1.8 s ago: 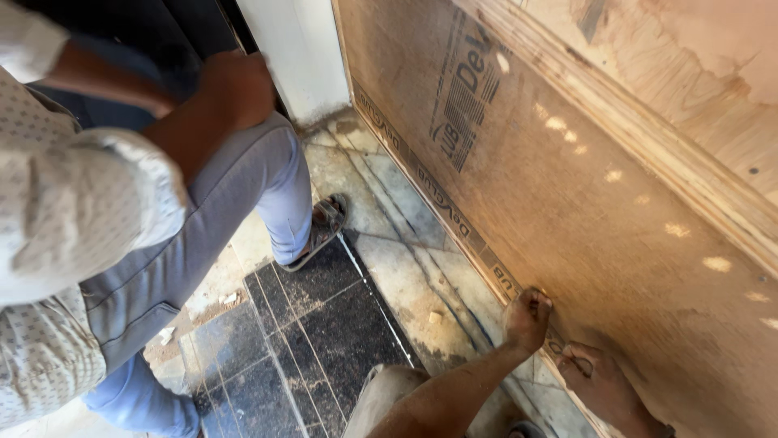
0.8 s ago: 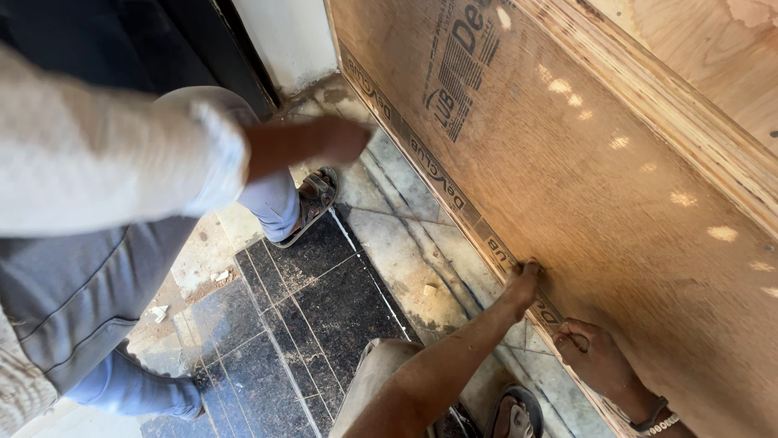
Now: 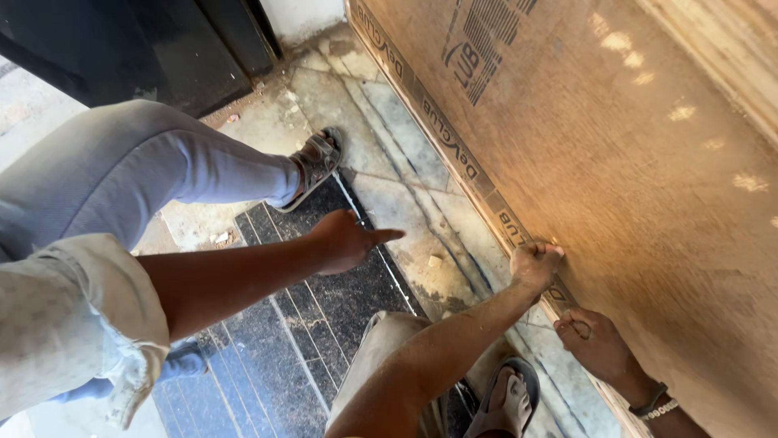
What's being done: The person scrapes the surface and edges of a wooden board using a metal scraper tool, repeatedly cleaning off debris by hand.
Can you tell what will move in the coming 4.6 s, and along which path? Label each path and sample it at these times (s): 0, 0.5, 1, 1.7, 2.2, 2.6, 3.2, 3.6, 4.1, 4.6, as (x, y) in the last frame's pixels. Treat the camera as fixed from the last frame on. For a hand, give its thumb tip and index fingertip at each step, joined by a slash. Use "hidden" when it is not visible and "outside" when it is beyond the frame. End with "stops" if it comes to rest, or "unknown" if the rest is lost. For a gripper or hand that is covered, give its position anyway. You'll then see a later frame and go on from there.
metal chisel scraper with dark handle: (577, 328) (575, 340) (560, 342) (566, 362) (567, 368) (580, 380) (590, 391) (557, 371) (549, 354) (550, 365)
left hand: (559, 250)/(558, 256) (561, 259)/(557, 266) (526, 254)/(507, 244) (520, 255)/(508, 236) (529, 262)/(500, 238) (554, 299)/(551, 287) (561, 327)/(557, 302) (572, 363)/(559, 381) (564, 371)/(541, 335) (565, 372)/(542, 317)
right hand: (559, 328)/(558, 332) (555, 339)/(558, 344) (541, 341)/(548, 344) (548, 360)/(557, 364) (549, 364)/(556, 371) (563, 376)/(570, 384) (572, 389)/(583, 400) (538, 407)/(551, 405) (548, 389)/(557, 371) (553, 386)/(559, 371)

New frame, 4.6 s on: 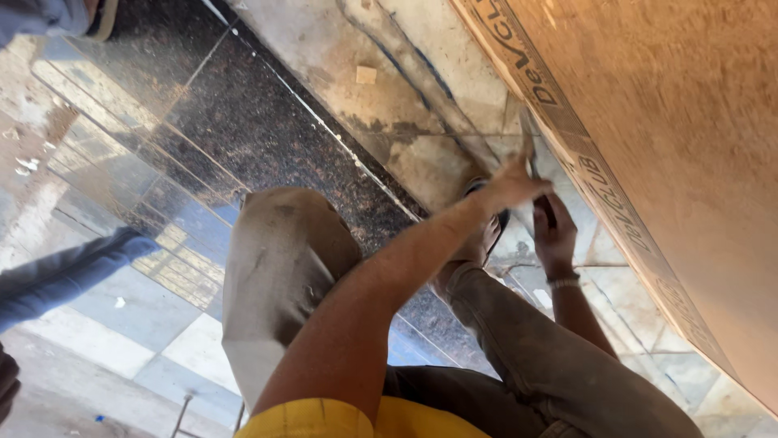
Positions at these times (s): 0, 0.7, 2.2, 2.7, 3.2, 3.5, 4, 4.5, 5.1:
metal chisel scraper with dark handle: (536, 173) (526, 141) (552, 106) (556, 73) (570, 114) (572, 99) (572, 85) (561, 89) (569, 89)
left hand: (554, 178)/(527, 115) (540, 156)/(506, 96) (534, 62)/(555, 113) (541, 62)/(569, 116) (548, 63)/(583, 121) (548, 56)/(583, 116) (544, 55)/(583, 114) (541, 66)/(580, 118) (540, 60)/(580, 117)
right hand: (539, 195)/(547, 177) (532, 168)/(540, 148) (555, 169)/(568, 146) (568, 180)/(579, 159) (582, 186)/(591, 167) (592, 185)/(597, 162) (584, 183)/(589, 161) stops

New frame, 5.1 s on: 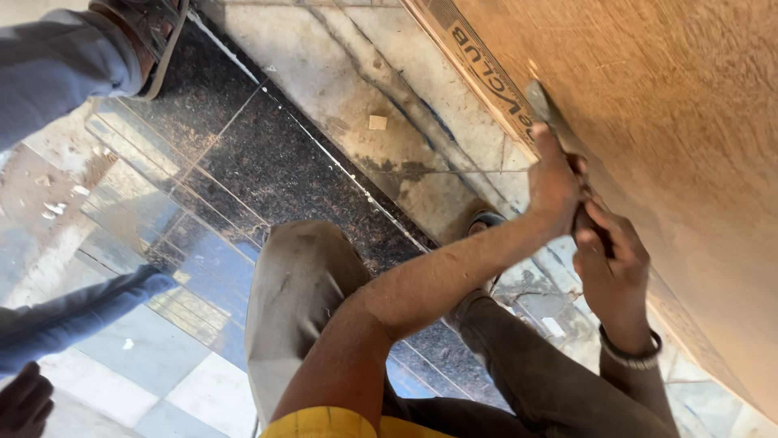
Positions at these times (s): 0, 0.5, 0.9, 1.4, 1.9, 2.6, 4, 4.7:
metal chisel scraper with dark handle: (563, 156) (546, 162) (559, 168) (560, 179) (561, 178) (561, 215) (579, 192) (585, 202)
left hand: (536, 132)/(575, 179) (527, 143)/(568, 182) (532, 132)/(571, 175) (533, 137)/(578, 180) (531, 134)/(576, 177) (529, 101)/(517, 95) (562, 148)/(579, 172) (580, 132)/(588, 164)
right hand: (582, 241)/(587, 219) (574, 244)/(578, 223) (577, 242)/(580, 219) (583, 244)/(586, 223) (582, 237)/(585, 212) (586, 277)/(593, 247) (598, 265)/(604, 231) (615, 267)/(618, 233)

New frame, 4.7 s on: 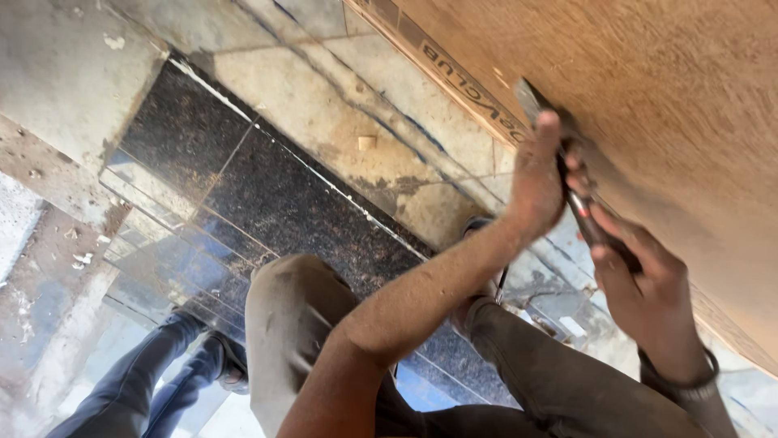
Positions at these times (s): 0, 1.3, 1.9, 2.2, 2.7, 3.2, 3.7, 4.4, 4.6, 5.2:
metal chisel scraper with dark handle: (566, 178) (615, 149) (598, 144) (591, 139) (637, 158) (550, 113) (599, 154) (565, 146) (536, 117) (556, 124)
left hand: (553, 105)/(567, 138) (672, 135)/(673, 152) (646, 128)/(646, 137) (631, 128)/(634, 142) (643, 135)/(629, 122) (586, 107)/(597, 113) (608, 126)/(615, 144) (567, 115)/(576, 134) (560, 116)/(577, 123) (585, 111)/(595, 121)
right hand: (602, 243)/(603, 207) (667, 258)/(701, 260) (683, 242)/(692, 254) (685, 249)/(689, 250) (704, 257)/(671, 231) (626, 209)/(634, 198) (643, 279)/(645, 250) (611, 217)/(612, 210) (575, 179)/(582, 170) (662, 227)/(644, 208)

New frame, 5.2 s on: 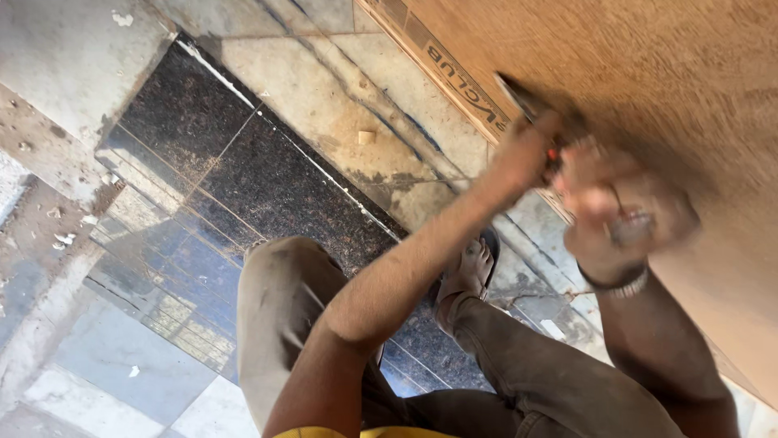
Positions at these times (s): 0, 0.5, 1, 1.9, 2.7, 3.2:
metal chisel scraper with dark handle: (547, 141) (594, 173) (709, 159) (622, 174) (580, 173) (596, 197)
left hand: (573, 132)/(581, 142) (598, 159)/(594, 149) (705, 228)/(703, 254) (608, 176)/(623, 171) (583, 163)/(600, 171) (547, 174)/(533, 176)
right hand: (638, 236)/(623, 219) (642, 313)/(630, 293) (624, 225)/(639, 216) (618, 190)/(636, 161) (585, 221)/(602, 212) (579, 196)/(594, 209)

